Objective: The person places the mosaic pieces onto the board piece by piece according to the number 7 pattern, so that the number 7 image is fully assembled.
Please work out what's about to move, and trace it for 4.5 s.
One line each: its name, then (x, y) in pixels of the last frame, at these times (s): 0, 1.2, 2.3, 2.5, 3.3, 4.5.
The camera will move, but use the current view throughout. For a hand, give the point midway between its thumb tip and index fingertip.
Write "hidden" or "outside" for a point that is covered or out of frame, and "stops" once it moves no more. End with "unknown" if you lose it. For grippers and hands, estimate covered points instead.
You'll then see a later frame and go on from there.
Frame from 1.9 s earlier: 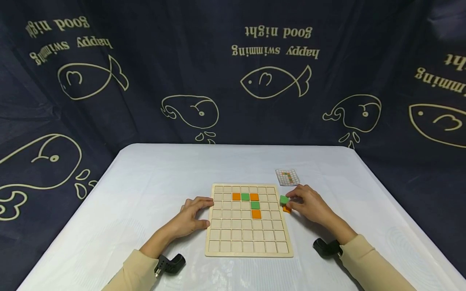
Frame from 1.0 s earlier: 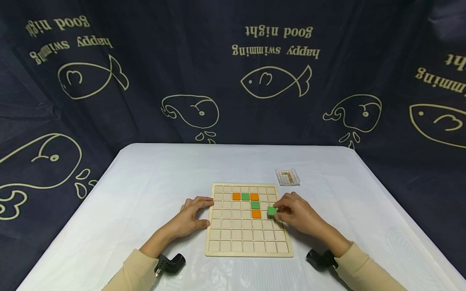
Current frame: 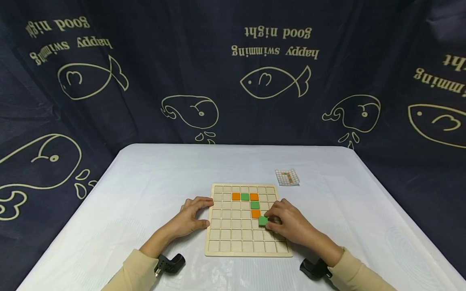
right hand: (267, 222) (260, 225) (260, 226) (260, 226) (269, 215) (286, 209)

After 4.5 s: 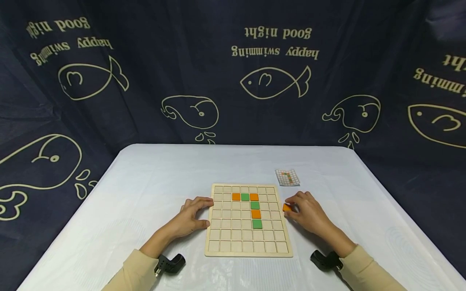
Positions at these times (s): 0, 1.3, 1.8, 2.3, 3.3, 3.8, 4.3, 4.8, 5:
orange square mosaic tile: (287, 208) (288, 208) (288, 208) (287, 208) (286, 206) (281, 209) (274, 215) (268, 224) (266, 227)
right hand: (287, 210) (292, 211) (292, 211) (292, 211) (291, 209) (286, 211) (278, 218) (272, 226) (270, 229)

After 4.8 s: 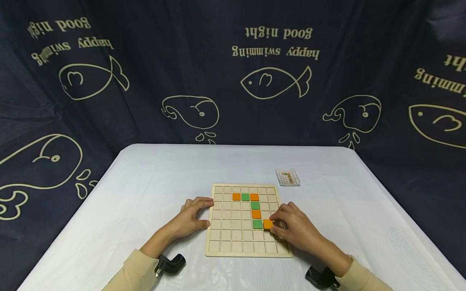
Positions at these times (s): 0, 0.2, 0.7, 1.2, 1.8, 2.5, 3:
orange square mosaic tile: (268, 224) (266, 227) (261, 233) stops
right hand: (272, 226) (270, 229) (265, 234) (263, 237) (262, 238) (262, 238) (264, 234)

